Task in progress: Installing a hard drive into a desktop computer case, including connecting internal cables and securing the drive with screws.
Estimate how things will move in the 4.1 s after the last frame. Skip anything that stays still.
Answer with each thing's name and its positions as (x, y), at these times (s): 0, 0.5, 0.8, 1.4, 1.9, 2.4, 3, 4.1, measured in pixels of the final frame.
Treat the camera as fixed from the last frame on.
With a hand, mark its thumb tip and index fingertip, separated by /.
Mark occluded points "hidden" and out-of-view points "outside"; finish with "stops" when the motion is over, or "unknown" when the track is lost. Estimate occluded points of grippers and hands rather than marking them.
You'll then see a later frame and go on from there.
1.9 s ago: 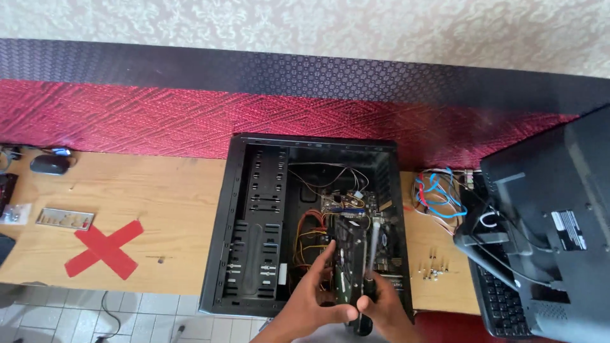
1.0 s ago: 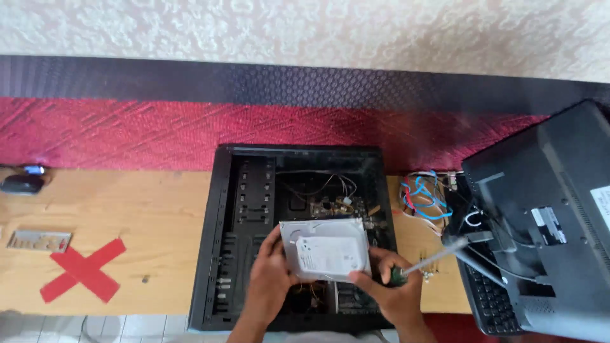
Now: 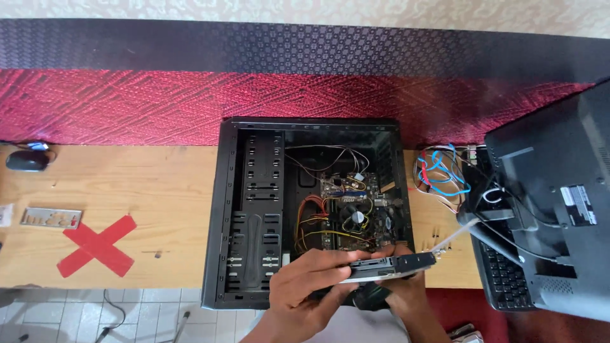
silver 3.5-inch hard drive: (386, 267) (393, 283) (381, 273) (339, 274) (323, 245) (328, 256) (353, 167) (308, 180)
screwdriver with green and black handle: (437, 250) (405, 220) (387, 212) (422, 257) (383, 254) (385, 257) (404, 172) (340, 168)
left hand: (353, 285)/(348, 266) (379, 320)/(378, 271) (378, 324)/(378, 234) (341, 250)/(366, 268) (292, 249)/(297, 226) (298, 260)/(299, 246) (315, 240)/(313, 221) (330, 233)/(317, 196)
right hand: (376, 278)/(379, 259) (392, 279)/(377, 265) (377, 255)/(368, 242) (384, 266)/(387, 225) (356, 258)/(356, 258) (351, 267)/(353, 247) (375, 178)/(379, 174) (323, 178)/(322, 171)

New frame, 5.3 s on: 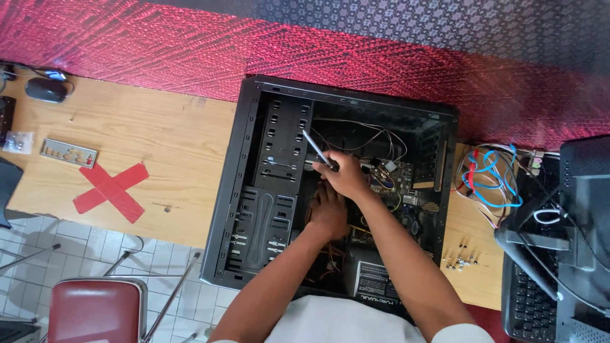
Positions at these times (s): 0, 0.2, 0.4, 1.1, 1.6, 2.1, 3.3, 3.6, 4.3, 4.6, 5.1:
screwdriver with green and black handle: (320, 153) (319, 156) (318, 155) (321, 153) (322, 152) (322, 152) (326, 149) (362, 146) (479, 249) (442, 230) (436, 231)
left hand: (346, 218)/(337, 185) (348, 226)/(337, 187) (348, 226)/(337, 187) (352, 226)/(335, 185) (322, 202)/(326, 166) (322, 200)/(327, 164) stops
right hand: (313, 166)/(317, 160) (313, 168)/(317, 160) (313, 167)/(316, 159) (316, 165)/(318, 157) (319, 166)/(316, 154) (324, 166)/(320, 154) (325, 170)/(321, 153) (346, 164)/(341, 146) (475, 234)/(481, 207) (435, 211)/(446, 203) (432, 233)/(435, 221)

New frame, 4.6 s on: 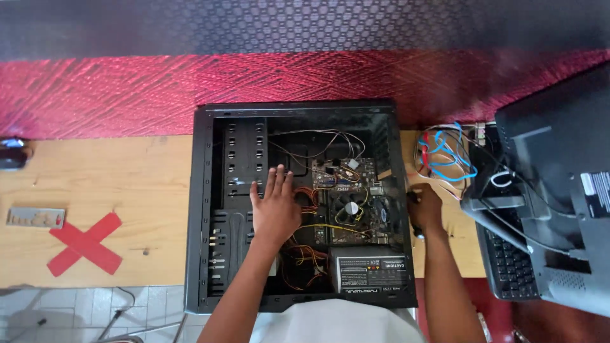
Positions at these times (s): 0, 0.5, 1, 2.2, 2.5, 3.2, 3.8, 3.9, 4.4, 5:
screwdriver with green and black handle: (416, 212) (412, 213) (404, 195) (405, 208) stops
small metal screw: hidden hidden hidden hidden hidden hidden (449, 210) (449, 210) (442, 215) (386, 224)
right hand: (405, 195)/(413, 186) (405, 216)/(406, 204) (400, 197)/(402, 187) (430, 243)/(428, 238) (449, 232)/(446, 227) (443, 225)/(439, 223) (454, 214)/(451, 204) (452, 214)/(449, 204) (447, 214)/(446, 210) (429, 187)/(435, 177)

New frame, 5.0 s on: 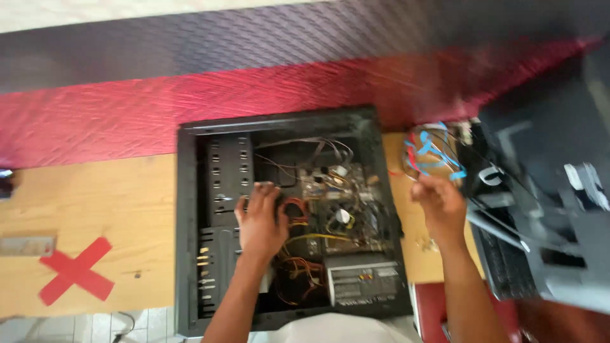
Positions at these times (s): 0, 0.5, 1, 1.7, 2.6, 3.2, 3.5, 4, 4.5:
screwdriver with green and black handle: (396, 215) hidden hidden (410, 196) (439, 165) (436, 211) (435, 169) (445, 189) (439, 176)
small metal screw: (376, 229) (313, 244) (309, 241) hidden hidden hidden hidden hidden hidden
bundle of blue, red and white cables: (434, 152) (434, 152) (434, 152) (434, 152) (422, 159) (432, 160) (428, 151) stops
left hand: (281, 209)/(279, 191) (311, 249)/(316, 232) (308, 245)/(307, 239) (305, 242)/(309, 236) (312, 248)/(313, 242) stops
right hand: (415, 189)/(421, 179) (313, 240)/(314, 222) (377, 213)/(377, 206) (408, 197)/(415, 200) (452, 182)/(449, 169) (478, 215)/(451, 200) (448, 183)/(451, 173) (462, 193)/(456, 184) (456, 194)/(461, 179)

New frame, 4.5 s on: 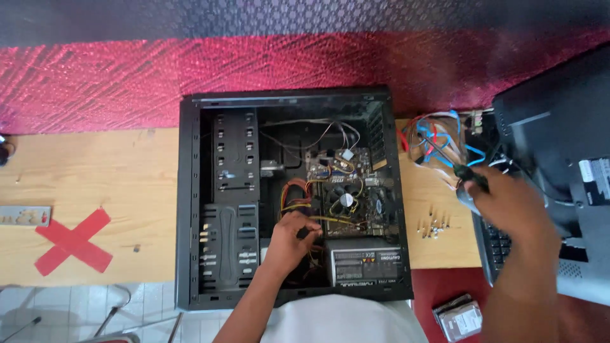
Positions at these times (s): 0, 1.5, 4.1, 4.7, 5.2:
screwdriver with green and black handle: (453, 166) (363, 249) (436, 182) (407, 231) (396, 259)
small metal screw: hidden (301, 245) hidden (373, 267) (313, 263)
left hand: (319, 235)/(318, 229) (297, 248)/(299, 242) (292, 287)/(297, 281) (369, 278)/(376, 264) (311, 265)/(322, 264)
right hand: (467, 186)/(472, 171) (384, 264)/(376, 241) (425, 202)/(430, 198) (375, 267)/(385, 260) (405, 280)/(395, 260)

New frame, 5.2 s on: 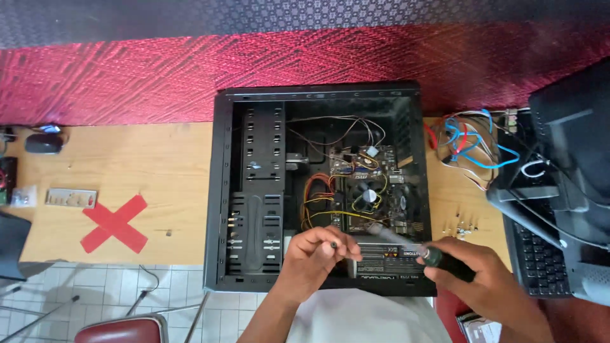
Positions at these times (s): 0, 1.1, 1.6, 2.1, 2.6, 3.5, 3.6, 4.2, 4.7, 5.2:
screwdriver with green and black handle: (417, 250) (423, 281) (379, 246) (342, 267) (426, 202) (426, 174) (425, 175) (424, 175) (424, 177) (409, 172)
small metal screw: (334, 245) (354, 260) (310, 275) (301, 279) (339, 227) (388, 159) (386, 160) (387, 163) (384, 166) hidden
left hand: (332, 247)/(343, 246) (351, 268)/(354, 261) (312, 280)/(312, 270) (292, 276)/(288, 281) (313, 203)/(315, 184) (305, 168)/(306, 157) stops
right hand: (427, 270)/(417, 251) (440, 305)/(425, 264) (422, 239)/(412, 216) (370, 251)/(351, 252) (462, 217)/(455, 215) (467, 181)/(455, 181) (466, 180)/(453, 178) (466, 181)/(452, 181) (468, 183)/(451, 175) (449, 172)/(440, 169)

